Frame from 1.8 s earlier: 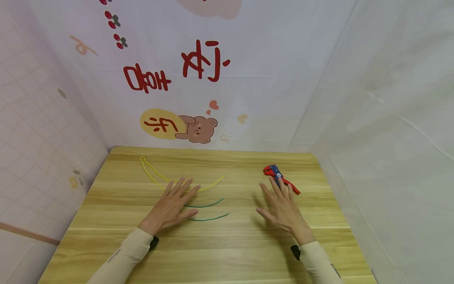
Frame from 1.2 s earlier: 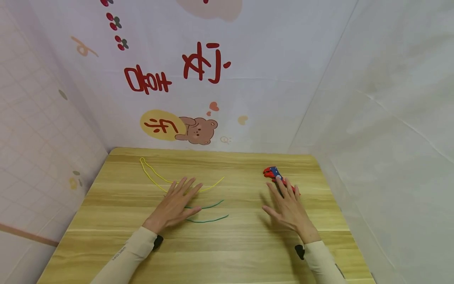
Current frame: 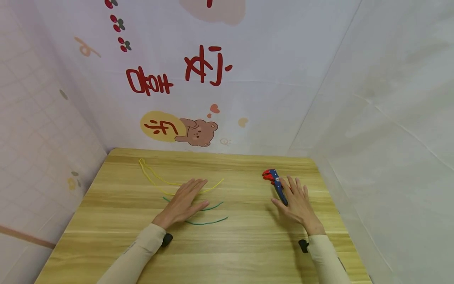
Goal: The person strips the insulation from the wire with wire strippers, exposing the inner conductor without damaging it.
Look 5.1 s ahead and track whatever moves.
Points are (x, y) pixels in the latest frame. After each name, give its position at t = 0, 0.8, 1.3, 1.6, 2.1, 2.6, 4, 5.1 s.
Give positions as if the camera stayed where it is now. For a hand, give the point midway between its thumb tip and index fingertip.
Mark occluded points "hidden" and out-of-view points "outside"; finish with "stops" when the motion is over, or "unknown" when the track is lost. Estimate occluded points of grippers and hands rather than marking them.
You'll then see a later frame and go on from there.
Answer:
long folded yellow wire: (165, 181) (165, 181) (165, 181) (165, 181) (167, 183) (168, 184) (170, 186) (170, 189)
right hand: (278, 191) (282, 187) (283, 188) (283, 189) (282, 191) (281, 191) (279, 198) (269, 203)

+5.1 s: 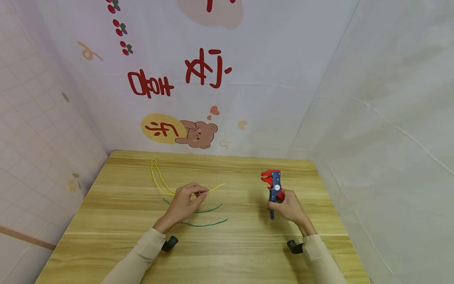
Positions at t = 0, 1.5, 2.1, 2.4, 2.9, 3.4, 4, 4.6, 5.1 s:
red and blue wire stripper: (275, 189) (268, 190) (264, 192) (261, 194) (256, 195) (251, 197) (247, 199) stops
long folded yellow wire: (170, 189) (173, 189) (172, 190) (172, 189) (172, 188) (174, 186) (176, 185) stops
right hand: (269, 204) (261, 198) (255, 204) (253, 206) (248, 209) (243, 211) (240, 213) (237, 214) (237, 216)

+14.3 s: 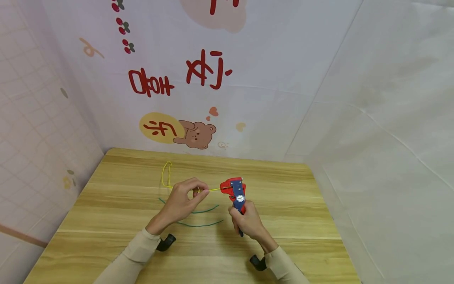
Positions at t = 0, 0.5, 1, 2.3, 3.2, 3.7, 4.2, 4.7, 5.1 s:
red and blue wire stripper: (239, 199) (238, 199) (239, 199) (248, 196) (255, 196) (258, 197) (260, 198) (262, 199) (264, 199)
right hand: (230, 217) (229, 217) (230, 217) (236, 213) (243, 212) (245, 211) (247, 210) (249, 210) (251, 210)

